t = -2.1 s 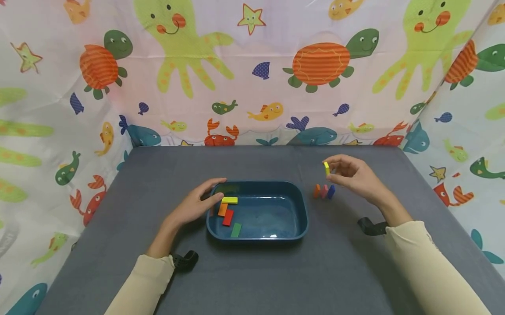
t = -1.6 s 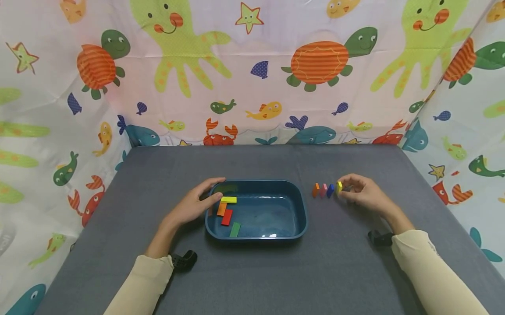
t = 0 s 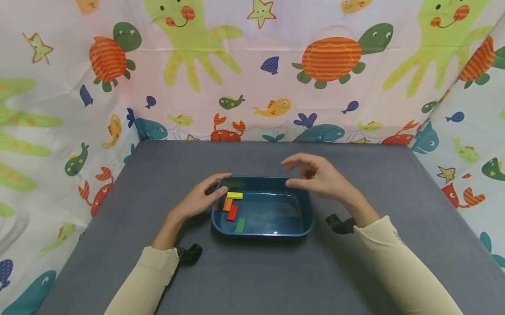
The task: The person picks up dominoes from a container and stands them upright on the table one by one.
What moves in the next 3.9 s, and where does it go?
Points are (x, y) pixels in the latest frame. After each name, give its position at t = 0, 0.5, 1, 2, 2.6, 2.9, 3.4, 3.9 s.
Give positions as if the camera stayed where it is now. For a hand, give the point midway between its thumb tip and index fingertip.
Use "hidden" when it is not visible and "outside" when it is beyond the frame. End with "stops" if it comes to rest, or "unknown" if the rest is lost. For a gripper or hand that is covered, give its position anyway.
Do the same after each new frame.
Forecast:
right hand: (286, 175) (250, 188) (244, 208) (242, 221) (243, 227) (244, 230) (244, 226) (244, 223)

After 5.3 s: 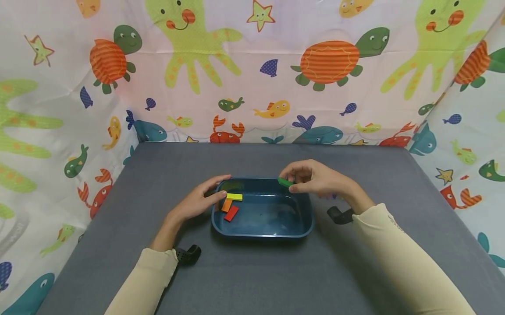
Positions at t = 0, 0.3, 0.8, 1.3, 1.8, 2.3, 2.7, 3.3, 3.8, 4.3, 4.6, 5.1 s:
green domino: (286, 183) (307, 173) (348, 168) (358, 182) (352, 192) stops
right hand: (286, 184) (308, 175) (347, 172) (356, 184) (352, 193) (352, 195) (352, 194) (354, 169) (304, 166) (260, 176) (248, 184) (239, 196)

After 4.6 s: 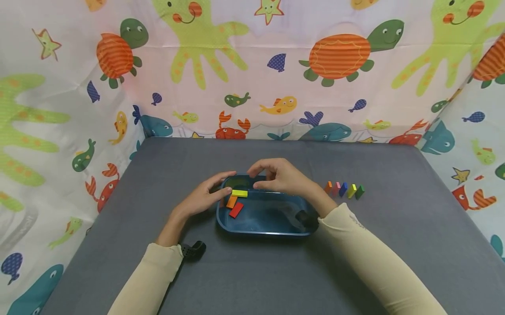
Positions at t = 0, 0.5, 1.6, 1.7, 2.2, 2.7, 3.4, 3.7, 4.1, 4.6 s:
yellow domino: (240, 193) (240, 193) (242, 195) (242, 195) (241, 197) (239, 199) (248, 197) (250, 196) (249, 199) (250, 201)
right hand: (253, 181) (244, 193) (247, 198) (247, 198) (243, 197) (242, 198) (240, 200) (246, 198) (250, 198) (250, 202)

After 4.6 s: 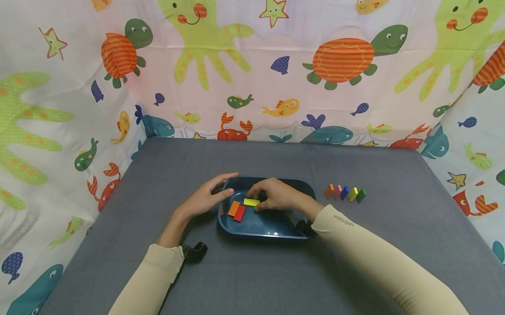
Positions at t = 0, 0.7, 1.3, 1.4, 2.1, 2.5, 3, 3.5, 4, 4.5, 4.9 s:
yellow domino: (252, 202) (250, 206) (252, 209) (254, 208) (279, 185) (312, 174) (366, 167) (379, 187) (372, 196) stops
right hand: (252, 203) (251, 205) (252, 209) (252, 208) (278, 186) (313, 176) (362, 173) (376, 189) (369, 197) (369, 198) (373, 186)

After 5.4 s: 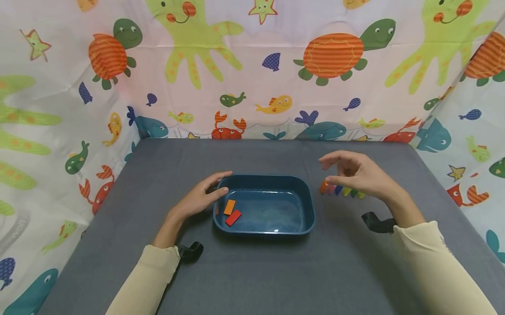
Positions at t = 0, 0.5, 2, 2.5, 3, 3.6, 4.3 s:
red domino: (234, 218) (234, 218) (240, 214) stops
right hand: (324, 172) (262, 194) (236, 211) (245, 206) (248, 208) (246, 211) (243, 214)

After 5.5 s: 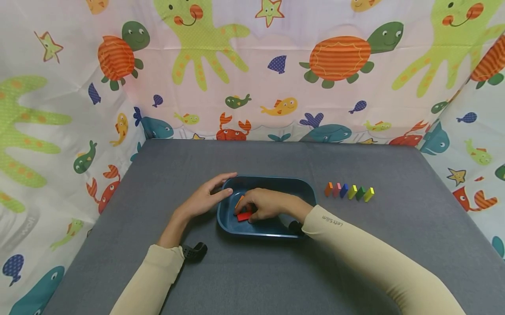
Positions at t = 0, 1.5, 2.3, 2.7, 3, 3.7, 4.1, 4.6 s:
red domino: (244, 216) (367, 174) (380, 193) (379, 196) stops
right hand: (244, 217) (363, 176) (379, 194) (377, 196) (376, 196) (380, 171) (326, 169) (275, 179)

